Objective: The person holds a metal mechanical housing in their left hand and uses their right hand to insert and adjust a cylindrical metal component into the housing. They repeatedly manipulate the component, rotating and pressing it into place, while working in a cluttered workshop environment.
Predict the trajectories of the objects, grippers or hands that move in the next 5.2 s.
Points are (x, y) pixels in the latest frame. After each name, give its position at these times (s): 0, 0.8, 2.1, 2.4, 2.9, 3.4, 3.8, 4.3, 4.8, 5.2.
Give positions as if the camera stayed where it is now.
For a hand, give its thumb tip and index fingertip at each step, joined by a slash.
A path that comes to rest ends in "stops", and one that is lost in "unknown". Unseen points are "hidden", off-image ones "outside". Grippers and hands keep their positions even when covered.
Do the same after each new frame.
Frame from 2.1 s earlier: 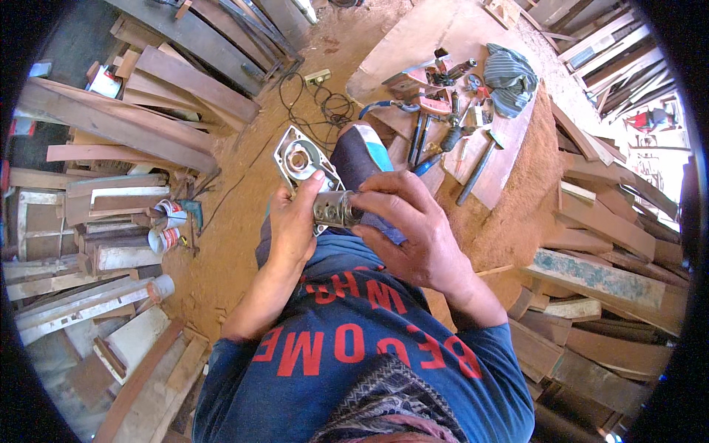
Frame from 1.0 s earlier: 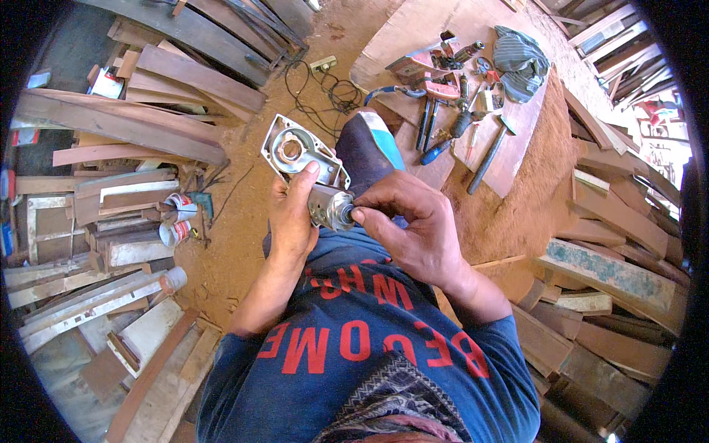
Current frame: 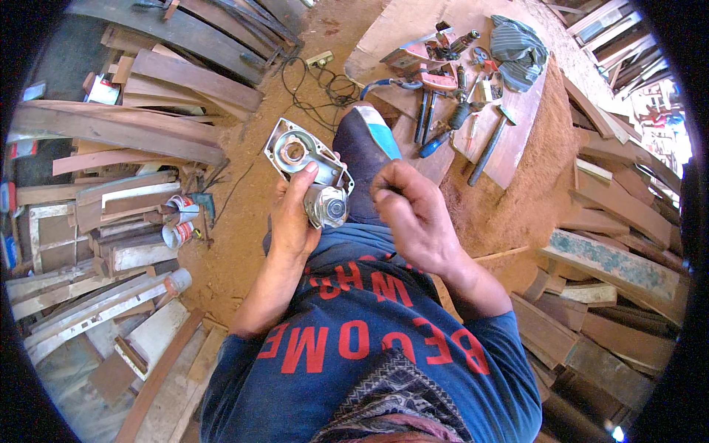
silver metal housing: (305, 159) (305, 159) (299, 154) (305, 164) (303, 173) (317, 168) (341, 158) (333, 157) stops
cylindrical metal drum with bearing: (328, 206) (329, 204) (333, 196) (334, 198) (302, 191) (316, 189) (335, 186) (348, 190) stops
small dark oil bottle: hidden hidden hidden hidden hidden (482, 107) (492, 106) (332, 192) (301, 199) (305, 200)
left hand: (308, 165)/(325, 154) (312, 164)/(325, 152) (306, 160)/(313, 150) (312, 170)/(317, 162) (297, 171)/(308, 162) (313, 165)/(327, 159) (338, 162)/(355, 152) (336, 165)/(348, 150) stops
right hand: (377, 195)/(375, 197) (360, 231)/(351, 208) (367, 212)/(373, 195) (352, 216)/(349, 196) (463, 130)/(470, 120) (472, 114)/(478, 107) (479, 123)/(487, 111) (405, 206)/(394, 183) (407, 212)/(385, 186) (403, 211)/(382, 185)

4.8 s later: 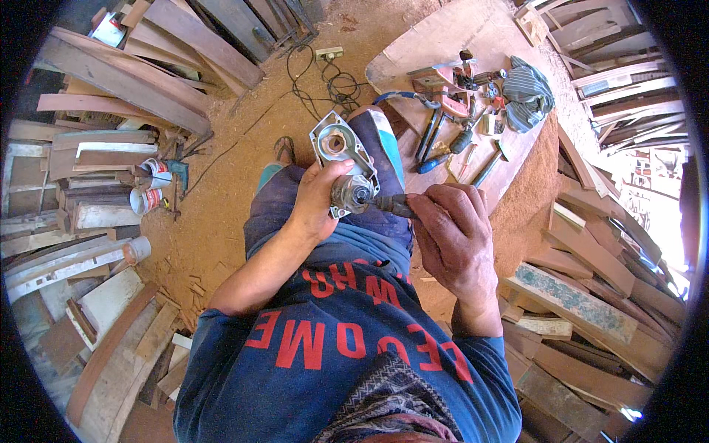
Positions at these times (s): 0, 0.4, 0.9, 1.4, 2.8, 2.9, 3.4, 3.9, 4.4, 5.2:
cylindrical metal drum with bearing: (353, 194) (354, 194) (354, 193) (355, 195) (330, 195) (335, 191) (362, 193) (349, 200) stops
small dark oil bottle: (395, 205) (398, 206) (411, 213) (419, 204) (488, 160) (482, 155) stops
right hand: (421, 227)/(412, 199) (418, 225)/(410, 198) (424, 226)/(419, 202) (426, 225)/(421, 198) (475, 158)/(484, 157) (482, 161)/(495, 160) (392, 220)/(400, 191) (366, 221)/(369, 196) (369, 219)/(370, 194) (368, 227)/(366, 199)

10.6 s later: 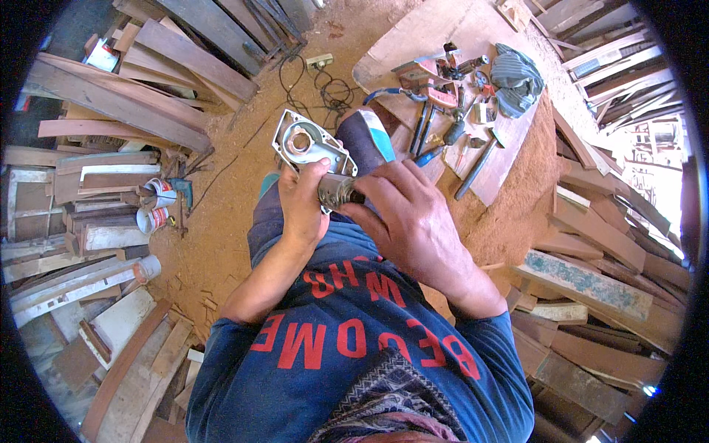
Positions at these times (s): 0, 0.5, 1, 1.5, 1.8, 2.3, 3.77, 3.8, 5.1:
right hand: (353, 212)/(360, 189) (367, 211)/(367, 192) (369, 207)/(371, 188) (371, 209)/(373, 185) (365, 213)/(368, 192) (391, 190)/(394, 172) (363, 211)/(364, 187) (364, 210)/(364, 186) (360, 212)/(362, 193)

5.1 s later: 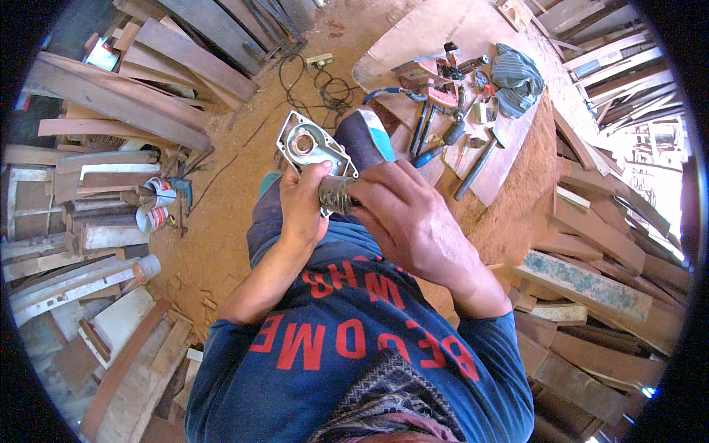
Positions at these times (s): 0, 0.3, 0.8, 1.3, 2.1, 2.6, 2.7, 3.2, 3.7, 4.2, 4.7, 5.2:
cylindrical metal drum with bearing: (337, 194) (340, 194) (341, 194) (333, 193) (344, 195) (334, 192) (343, 192) (344, 194) (346, 191) (345, 190) (347, 190) (355, 189)
left hand: (324, 163)/(328, 144) (325, 162)/(332, 143) (327, 164)/(332, 145) (322, 161)/(334, 146) (330, 167)/(337, 152) (324, 163)/(333, 147) (324, 163)/(334, 147) (320, 167)/(326, 152) (312, 162)/(318, 150) (310, 156)/(321, 147) (312, 162)/(318, 150) (319, 162)/(322, 147)
right hand: (358, 211)/(359, 192) (373, 204)/(380, 179) (361, 212)/(359, 186) (384, 201)/(386, 181) (367, 213)/(367, 192) (381, 221)/(370, 195) (378, 224)/(364, 199) (369, 216)/(370, 195) (358, 207)/(369, 193) (356, 197)/(366, 187) (359, 206)/(367, 191) (363, 214)/(372, 198)

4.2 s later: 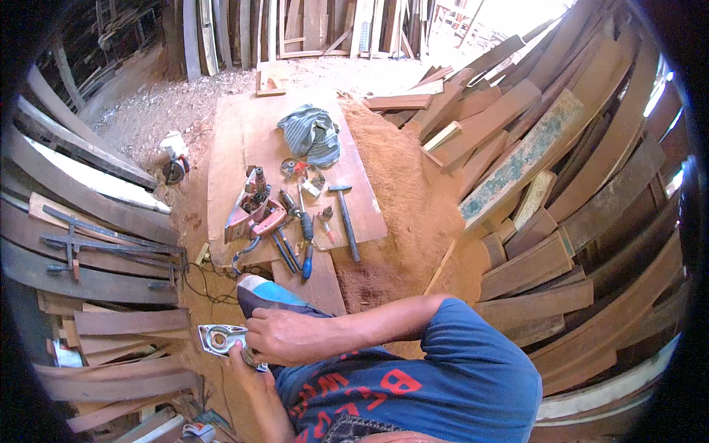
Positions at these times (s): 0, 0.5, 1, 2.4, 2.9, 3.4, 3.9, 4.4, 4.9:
cylindrical metal drum with bearing: (251, 357) (252, 356) (251, 354) (252, 354) (250, 353) (250, 353) (249, 353) (252, 354) (267, 351)

